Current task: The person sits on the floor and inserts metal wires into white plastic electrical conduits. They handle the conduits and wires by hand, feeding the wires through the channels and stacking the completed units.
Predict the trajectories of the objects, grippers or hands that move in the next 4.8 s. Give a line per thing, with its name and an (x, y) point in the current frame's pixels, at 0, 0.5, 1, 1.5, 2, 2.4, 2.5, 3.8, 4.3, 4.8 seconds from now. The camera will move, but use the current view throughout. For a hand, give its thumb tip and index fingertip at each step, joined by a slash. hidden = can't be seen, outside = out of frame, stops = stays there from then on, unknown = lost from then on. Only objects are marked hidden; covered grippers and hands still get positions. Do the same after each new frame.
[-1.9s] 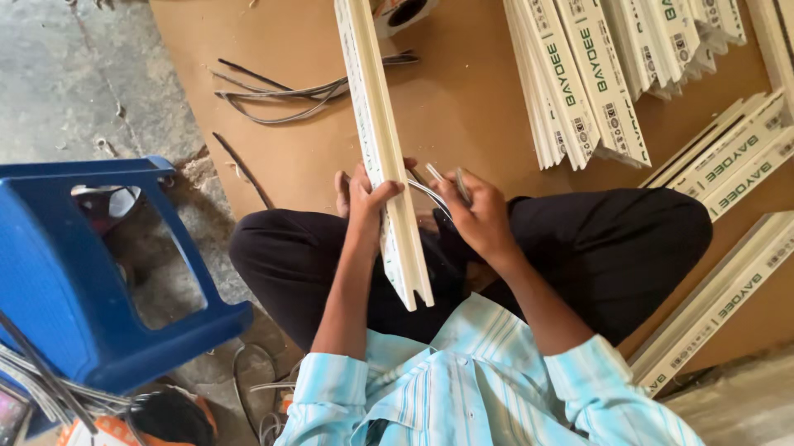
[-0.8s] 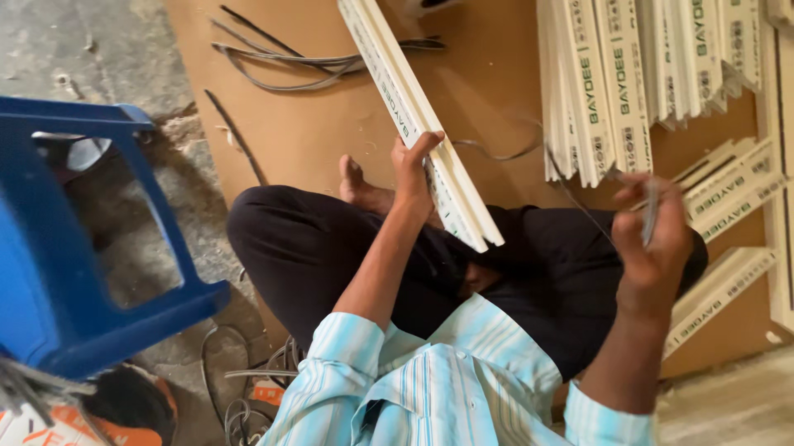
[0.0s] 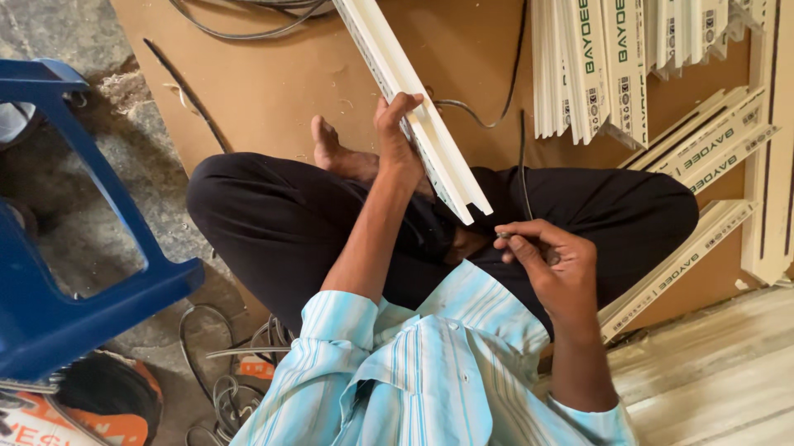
thin gray flexible strip: (527, 204) (544, 227) (542, 227) (535, 221) (533, 222) (532, 217) (531, 212) (496, 219) (493, 237) (476, 232)
left hand: (414, 98)/(409, 85) (410, 100)/(407, 89) (411, 102)/(409, 89) (412, 103)/(409, 88) (410, 102)/(410, 88) (410, 102)/(411, 87) (411, 102)/(411, 87) (405, 103)/(407, 96) (400, 83)/(412, 90) (377, 86)/(409, 92)
right hand: (510, 235)/(502, 225) (495, 236)/(511, 243) (489, 237)/(505, 246) (488, 231)/(503, 242) (490, 235)/(504, 245) (487, 225)/(503, 236) (487, 220)/(504, 231) (420, 117)/(429, 96) (463, 196)/(466, 169) (400, 84)/(405, 57)

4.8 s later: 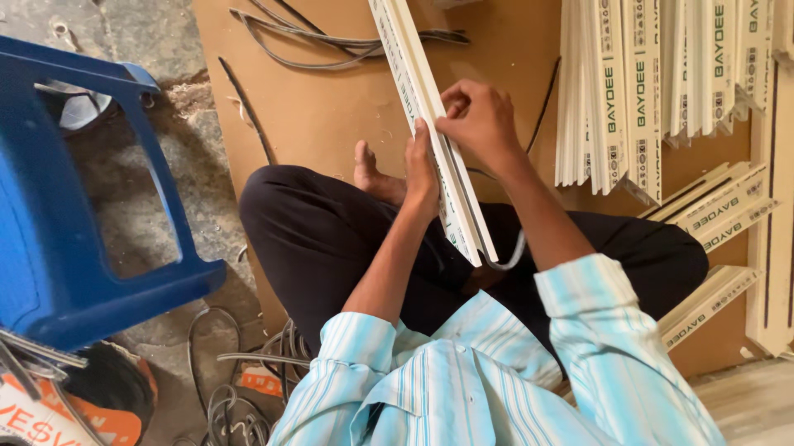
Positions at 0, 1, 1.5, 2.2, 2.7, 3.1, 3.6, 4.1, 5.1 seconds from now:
white plastic channel profile: (429, 121) (425, 113) (427, 115) (425, 115) (425, 117) (424, 113) (423, 111) (415, 115) (412, 118)
thin gray flexible strip: (496, 265) (463, 203) (457, 175) (435, 117) (432, 117) (429, 111) (426, 107) hidden hidden
thin gray flexible strip: (528, 149) (525, 148) (529, 147) (523, 157) (520, 162) (519, 162) (518, 162) (506, 146) (516, 210)
left hand: (418, 122)/(444, 131) (417, 117)/(441, 129) (421, 118)/(441, 135) (437, 121)/(444, 131) (430, 117)/(443, 132) (425, 118)/(444, 126) (423, 116)/(441, 122) (424, 121)/(445, 136) (420, 140)/(433, 108)
right hand: (440, 122)/(448, 100) (436, 117)/(447, 114) (461, 176)/(469, 169) (444, 130)/(454, 130) (438, 124)/(452, 129) (437, 120)/(452, 125) (433, 111)/(448, 121) (457, 139)/(456, 131) (497, 211)/(489, 201)

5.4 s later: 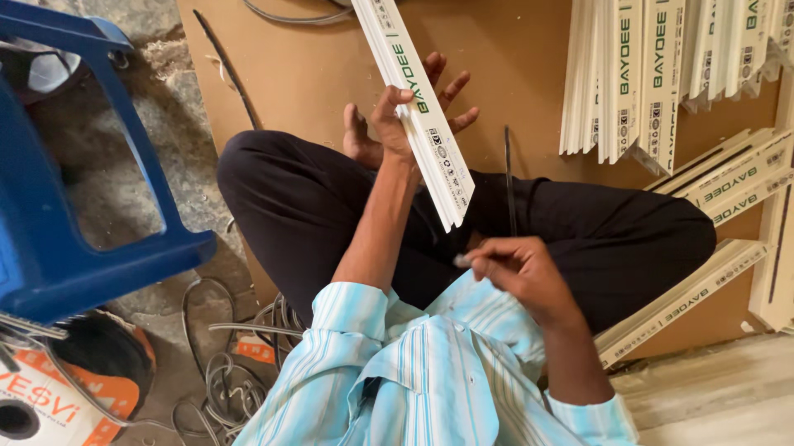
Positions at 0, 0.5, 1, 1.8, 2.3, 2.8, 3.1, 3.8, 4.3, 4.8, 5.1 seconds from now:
white plastic channel profile: (407, 81) (411, 84) (412, 85) (410, 85) (411, 85) (420, 71) (431, 34) (427, 78) (429, 84) (426, 93) (439, 106)
thin gray flexible strip: (512, 229) (507, 230) (502, 227) (492, 231) (476, 255) (479, 251) (502, 233) (515, 247) (491, 198) (445, 144) (431, 119)
left hand: (409, 99)/(432, 60) (407, 99)/(438, 59) (407, 101)/(439, 59) (405, 100)/(437, 59) (406, 102)/(439, 61) (441, 101)/(460, 78) (494, 170)/(493, 139) (400, 55)/(408, 50) (461, 145)/(451, 114) (409, 80)/(420, 87) (404, 64)/(413, 92)
right hand: (475, 259)/(469, 259) (477, 250)/(472, 255) (473, 245)/(468, 253) (460, 230)/(458, 240) (470, 228)/(464, 221) (475, 159)/(459, 142) (501, 117)/(490, 106) (508, 176)/(498, 159) (512, 176)/(495, 167) (501, 190)/(485, 177) (510, 209)/(495, 196)

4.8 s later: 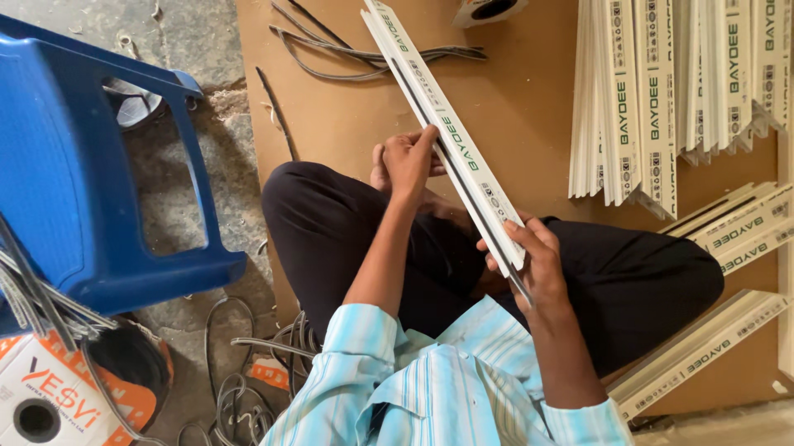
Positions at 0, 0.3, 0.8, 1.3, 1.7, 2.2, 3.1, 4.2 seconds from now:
white plastic channel profile: (445, 136) (464, 149) (471, 159) (484, 158) (468, 163) (451, 104) outside outside
thin gray flexible strip: (462, 183) (449, 162) (447, 162) hidden hidden hidden hidden hidden
left hand: (431, 127)/(440, 134) (427, 115)/(434, 139) (425, 113)/(432, 148) (432, 124)/(464, 131) (450, 136)/(443, 135) (437, 147)/(416, 125) (695, 335)/(731, 265) (772, 306)/outside
right hand: (512, 223)/(498, 212) (520, 242)/(507, 231) (523, 253)/(509, 241) (535, 260)/(498, 258) (518, 262)/(509, 241) (442, 295)/(493, 227) (565, 339)/(656, 309) (660, 371)/(740, 379)

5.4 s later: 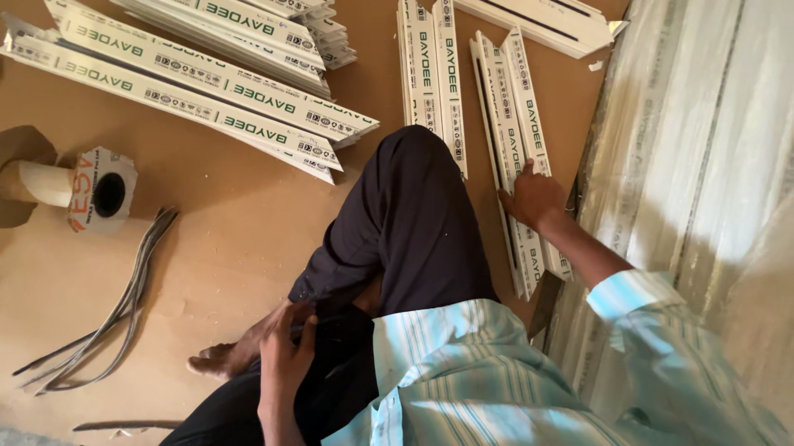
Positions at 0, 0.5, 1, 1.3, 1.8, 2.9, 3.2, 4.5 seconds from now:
white plastic channel profile: (533, 149) (530, 150) (425, 189) stops
white plastic channel profile: (180, 105) (180, 105) (180, 105) (180, 105) (180, 105) (196, 129) (148, 215) (61, 396)
bunch of gray flexible strips: (124, 307) (124, 307) (124, 307) (124, 307) (124, 307) (124, 307) (124, 307) (147, 281)
left hand: (309, 316)/(305, 304) (307, 316)/(302, 304) (301, 317)/(293, 303) (268, 309)/(261, 296) (191, 311)/(183, 299) (181, 310)/(172, 299) (175, 302)/(183, 280) (116, 372)/(132, 364)
right hand: (499, 194)/(533, 157) (499, 189)/(537, 139) (499, 186)/(540, 136) (471, 147)/(493, 97) (263, 133)/(229, 100) (309, 183)/(299, 130) (278, 266)/(241, 217) (171, 208)/(155, 199)

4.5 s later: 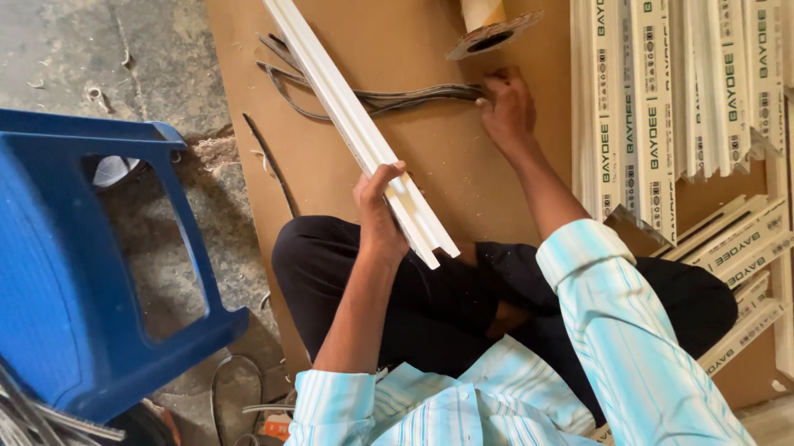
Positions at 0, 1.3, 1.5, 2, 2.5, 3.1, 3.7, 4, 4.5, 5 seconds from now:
white plastic channel profile: (357, 130) (384, 141) (382, 141) (397, 140) (415, 141) (416, 138) (414, 130) (420, 133) (443, 134) (444, 134)
bunch of gray flexible strips: (378, 102) (384, 102) (387, 101) (400, 108) (374, 135) (450, 126) (600, 156) (498, 152) stops
left hand: (398, 166)/(393, 168) (420, 179)/(412, 184) (420, 180)/(411, 183) (406, 184)/(431, 183) (456, 189)/(452, 182) (459, 187)/(448, 180) (452, 184)/(447, 173) (436, 190)/(448, 169) (457, 191)/(457, 181) (458, 191)/(460, 178)
right hand: (480, 101)/(484, 84) (477, 105)/(482, 101) (482, 102)/(486, 102) (487, 153)/(490, 153) (470, 201)/(467, 202) (543, 177)/(544, 182) (606, 202)/(606, 195) (492, 219)/(482, 209) (501, 184)/(501, 187) (478, 193)/(479, 178)

